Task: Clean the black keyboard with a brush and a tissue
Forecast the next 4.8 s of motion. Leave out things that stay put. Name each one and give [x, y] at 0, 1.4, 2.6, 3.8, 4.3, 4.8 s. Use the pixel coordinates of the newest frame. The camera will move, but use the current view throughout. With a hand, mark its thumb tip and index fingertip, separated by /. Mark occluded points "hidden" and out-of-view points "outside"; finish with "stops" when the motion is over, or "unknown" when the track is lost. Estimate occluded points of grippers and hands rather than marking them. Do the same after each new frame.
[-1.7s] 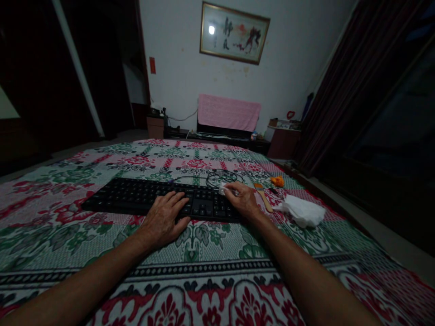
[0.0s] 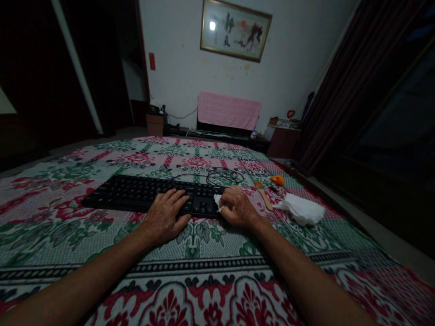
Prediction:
small crumpled white tissue: [217, 201] [211, 201] hidden [272, 190] stops
small orange cleaning wad: [277, 180] [277, 180] [277, 180] hidden [226, 172] [191, 199]
right hand: [227, 207]/[223, 209] [216, 204]/[212, 203] [266, 189]/[266, 181] [273, 172]/[275, 170] [227, 170]/[226, 170] [193, 194]/[189, 196]

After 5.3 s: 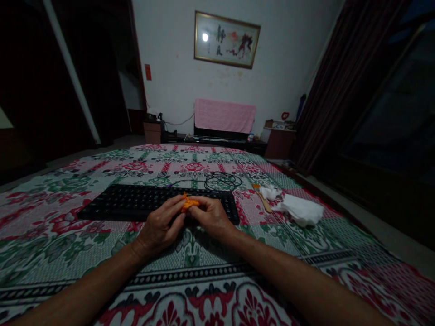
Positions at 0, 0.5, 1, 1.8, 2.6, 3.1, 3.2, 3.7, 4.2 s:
small orange cleaning wad: [189, 203] [200, 196] [211, 196] [223, 194] [212, 192] [226, 195] [228, 198] [228, 192] [233, 207]
left hand: [182, 214]/[189, 204] [184, 212]/[187, 208] [185, 218]/[190, 214] stops
right hand: [189, 209]/[183, 202] [203, 196]/[199, 194] [217, 199]/[209, 198] [225, 198]/[218, 199] [218, 194]/[209, 193] [233, 197]/[224, 198] [235, 200]/[226, 202] [235, 193]/[227, 192] [238, 212]/[236, 214]

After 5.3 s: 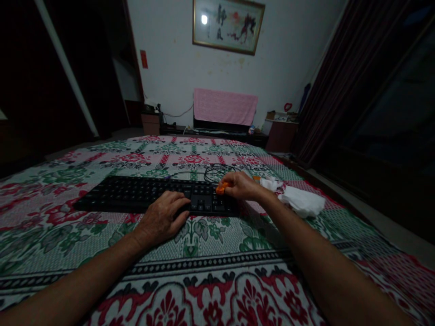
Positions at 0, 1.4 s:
left hand: [187, 212]/[190, 203] [214, 191]/[218, 183]

